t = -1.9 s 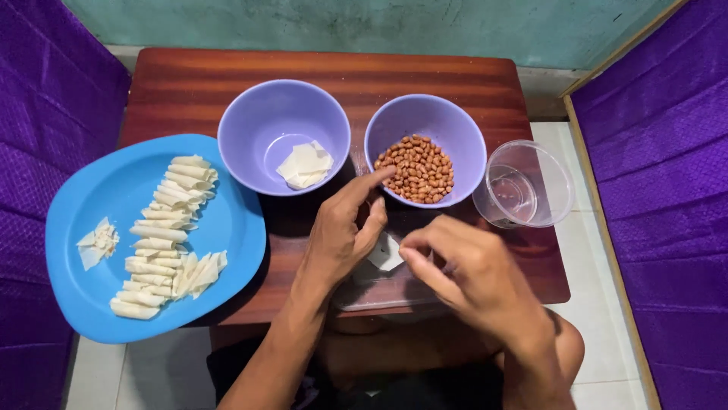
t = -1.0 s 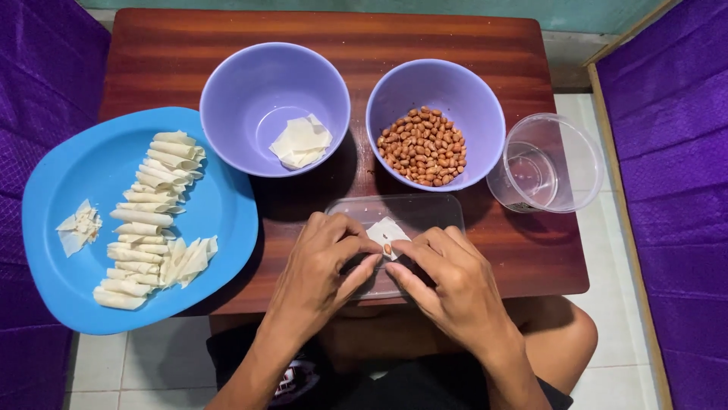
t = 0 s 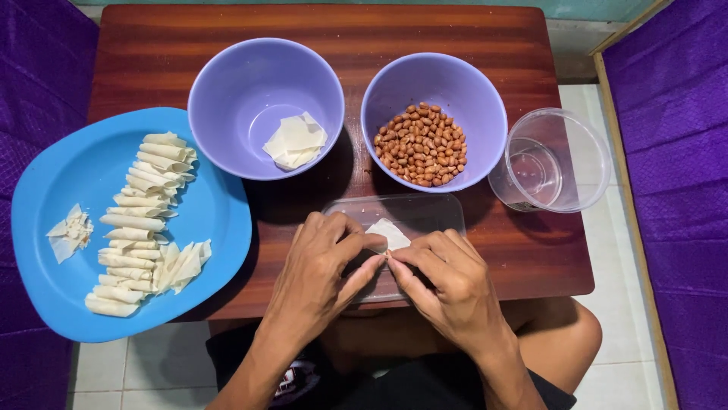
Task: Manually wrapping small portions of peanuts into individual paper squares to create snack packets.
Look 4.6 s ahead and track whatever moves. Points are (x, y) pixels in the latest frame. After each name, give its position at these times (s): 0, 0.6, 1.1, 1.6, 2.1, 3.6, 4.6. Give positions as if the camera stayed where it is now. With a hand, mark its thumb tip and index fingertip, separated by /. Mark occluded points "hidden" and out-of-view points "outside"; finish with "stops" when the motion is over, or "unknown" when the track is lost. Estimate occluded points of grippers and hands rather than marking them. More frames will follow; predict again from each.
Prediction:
small white wrapper square: (388, 235) (388, 236) (389, 238) (382, 235) (381, 233) (362, 247) (361, 261)
left hand: (382, 260)/(380, 242) (383, 262)/(383, 246) (382, 260)/(376, 254) (379, 260)/(375, 250) (378, 256)/(377, 245) (365, 264)/(363, 251) (373, 277)/(364, 258)
right hand: (396, 266)/(395, 258) (395, 264)/(394, 258) (393, 268)/(390, 259) (393, 262)/(385, 245) (390, 256)/(386, 242) (377, 259)/(372, 250) (379, 279)/(351, 278)

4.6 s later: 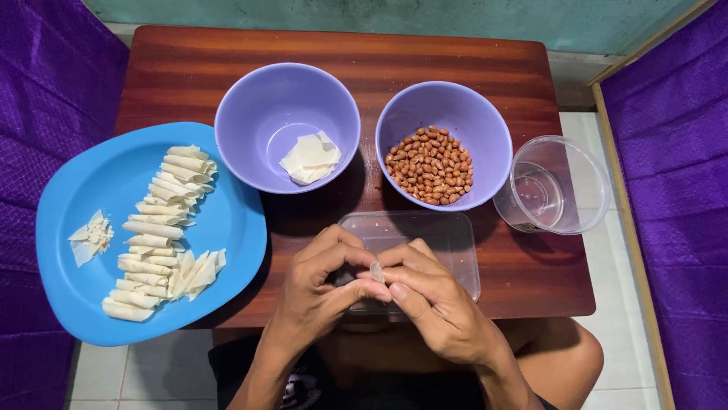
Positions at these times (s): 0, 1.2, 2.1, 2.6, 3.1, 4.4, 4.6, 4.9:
small white wrapper square: (377, 272) (373, 292) (384, 277) (385, 284) (380, 282) (404, 287) (390, 281) (373, 274)
left hand: (386, 289)/(378, 270) (397, 325)/(380, 280) (379, 296)/(380, 263) (384, 294)/(386, 275) (382, 292)/(384, 282) (405, 271)/(409, 266) (395, 279)/(397, 270) (328, 294)/(333, 285)
right hand: (393, 290)/(365, 289) (385, 305)/(372, 296) (391, 286)/(384, 288) (390, 299)/(378, 292) (380, 297)/(375, 292) (404, 281)/(393, 278) (396, 283)/(392, 280) (385, 282)/(376, 278)

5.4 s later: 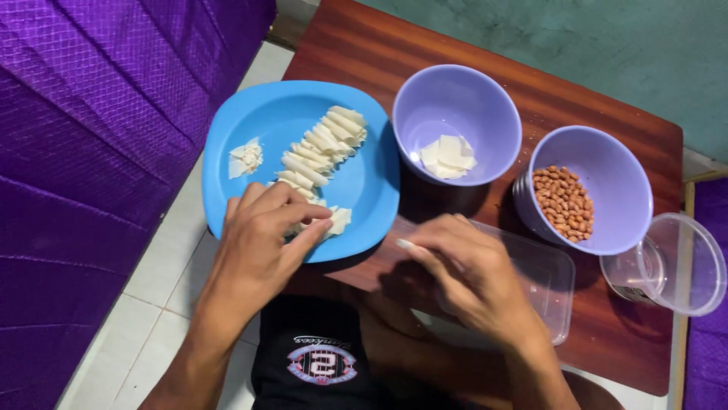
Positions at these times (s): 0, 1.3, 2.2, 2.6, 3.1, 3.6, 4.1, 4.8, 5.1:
small white wrapper square: (405, 244) (325, 218) (296, 241) stops
blue plastic plate: (301, 171) (301, 171) (299, 168) (293, 170) (298, 177) (286, 177) stops
left hand: (328, 226)/(327, 219) (315, 227)/(314, 217) (305, 215)/(309, 196) (325, 239)/(330, 221) (301, 215)/(303, 197) (390, 232)/(399, 217) (454, 262)/(465, 246) (487, 229)/(499, 215) (482, 218)/(496, 203)
right hand: (410, 254)/(404, 248) (340, 217)/(343, 222) (384, 237)/(356, 213) (350, 271)/(329, 232) (359, 260)/(345, 234) (462, 238)/(458, 205) (537, 262)/(546, 229) (572, 245)/(577, 222) (656, 297)/(677, 277)

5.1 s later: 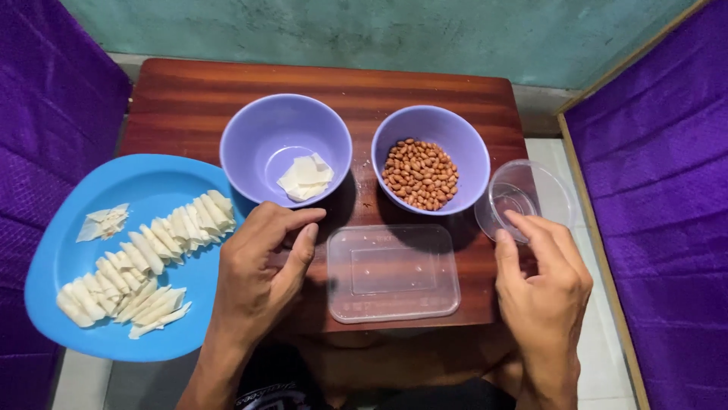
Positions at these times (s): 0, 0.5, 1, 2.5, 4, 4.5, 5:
purple bowl of wrappers: (286, 150) (290, 158) (301, 170) (287, 158) stops
small white wrapper square: hidden hidden hidden (394, 261) (391, 238) (386, 247) (389, 261)
left hand: (314, 234)/(321, 216) (320, 225)/(321, 215) (284, 201)/(298, 199) (383, 273)/(386, 277) (377, 253)/(382, 244) (372, 247)/(373, 221) (384, 261)/(376, 216)
right hand: (502, 239)/(510, 216) (389, 256)/(378, 214) (348, 227)/(330, 218) (394, 273)/(389, 270) (397, 266)/(401, 255) (389, 274)/(393, 262) (392, 267)/(392, 243)

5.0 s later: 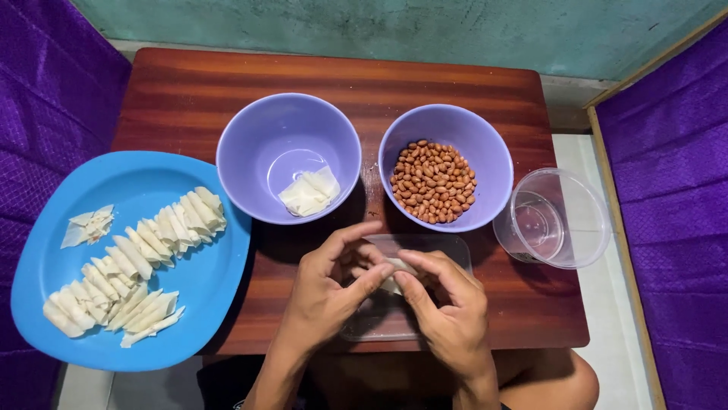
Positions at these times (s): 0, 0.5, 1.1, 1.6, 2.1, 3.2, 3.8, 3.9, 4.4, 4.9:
left hand: (388, 276)/(382, 226) (384, 273)/(391, 267) (384, 277)/(392, 264) (384, 276)/(391, 264) (385, 278)/(395, 264) (385, 281)/(392, 251) (380, 288)/(385, 268) (376, 288)/(388, 272) (372, 283)/(377, 274) (370, 277)/(381, 260)
right hand: (397, 281)/(398, 256) (404, 282)/(409, 251) (398, 279)/(399, 263) (404, 278)/(401, 261) (406, 280)/(410, 245) (409, 280)/(408, 260) (392, 295)/(394, 269) (393, 295)/(393, 263) (397, 292)/(411, 238) (383, 296)/(382, 282)

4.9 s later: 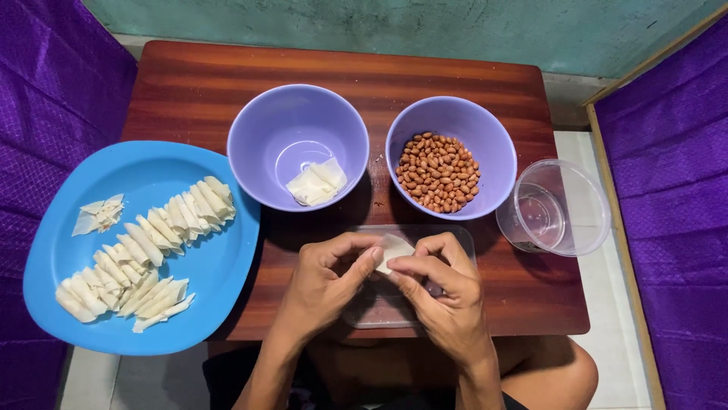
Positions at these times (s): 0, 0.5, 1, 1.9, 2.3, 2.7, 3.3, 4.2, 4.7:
small white wrapper square: (395, 253) (389, 262) (392, 260) (394, 262) (391, 269) (388, 265) (388, 269) (373, 279) (390, 270)
left hand: (378, 260)/(388, 244) (386, 269)/(390, 268) (377, 261)/(382, 257) (375, 258)/(382, 215) (379, 263)/(389, 257) (374, 260)/(376, 263) (377, 262)/(373, 212) (382, 261)/(373, 274) (386, 266)/(381, 271)
right hand: (390, 279)/(390, 265) (393, 273)/(398, 263) (410, 273)/(416, 240) (414, 281)/(405, 263) (406, 272)/(413, 244) (404, 270)/(404, 258) (398, 278)/(396, 286) (387, 285)/(388, 283) (407, 273)/(405, 275)

